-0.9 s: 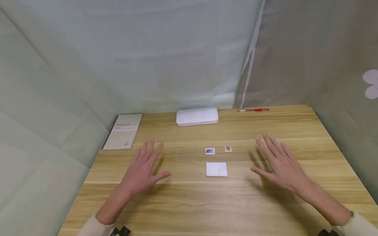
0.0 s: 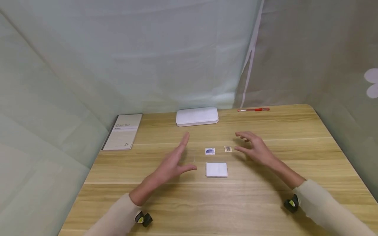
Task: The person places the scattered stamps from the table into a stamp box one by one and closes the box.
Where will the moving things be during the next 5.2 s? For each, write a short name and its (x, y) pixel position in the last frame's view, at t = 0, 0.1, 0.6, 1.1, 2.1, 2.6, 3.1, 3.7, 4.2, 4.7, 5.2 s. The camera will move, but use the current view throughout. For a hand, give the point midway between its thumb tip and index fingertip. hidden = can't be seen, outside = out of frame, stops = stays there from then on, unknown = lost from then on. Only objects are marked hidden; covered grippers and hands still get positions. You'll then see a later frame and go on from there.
small beige stamp: (228, 149) (228, 149) (228, 149) (228, 149) (228, 149) (228, 149) (228, 149) (226, 156) (224, 164) (223, 168) (222, 170)
left hand: (186, 151) (190, 153) (202, 163) (205, 168) stops
right hand: (230, 141) (228, 143) (225, 145) (223, 147) (223, 147) (224, 147) (224, 149) (221, 155) (218, 164) (217, 167) (217, 168)

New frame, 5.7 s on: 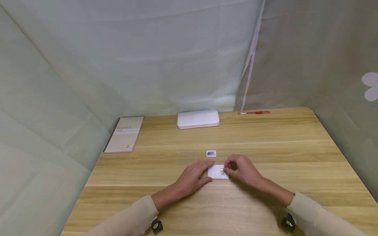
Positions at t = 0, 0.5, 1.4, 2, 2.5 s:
right hand: (219, 170) (219, 170) (219, 169) (218, 165) (216, 160)

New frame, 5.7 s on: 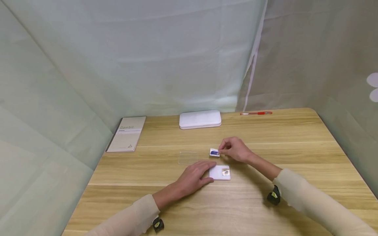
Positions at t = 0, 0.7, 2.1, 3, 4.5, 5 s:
blue and white stamp: (215, 152) (219, 159) (215, 173) stops
right hand: (214, 152) (216, 158) (212, 171) stops

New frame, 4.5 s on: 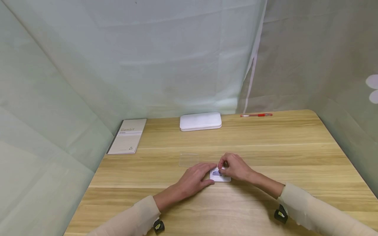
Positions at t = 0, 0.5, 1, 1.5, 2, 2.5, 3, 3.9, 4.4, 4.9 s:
right hand: (214, 171) (212, 170) (212, 174) (212, 175) (213, 174) (219, 176) stops

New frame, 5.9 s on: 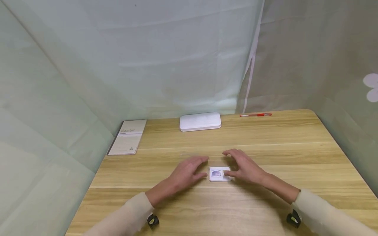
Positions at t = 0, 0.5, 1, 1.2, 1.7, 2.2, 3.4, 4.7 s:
clear plastic box lid: (189, 160) (189, 160) (189, 160) (189, 160) (189, 160) (190, 160) (200, 159) (220, 171)
left hand: (202, 166) (188, 157) (179, 157) (178, 158) (177, 159) (178, 160) (187, 158) (207, 172)
right hand: (218, 164) (209, 156) (198, 157) (194, 159) (190, 160) (190, 161) (201, 158) (223, 171)

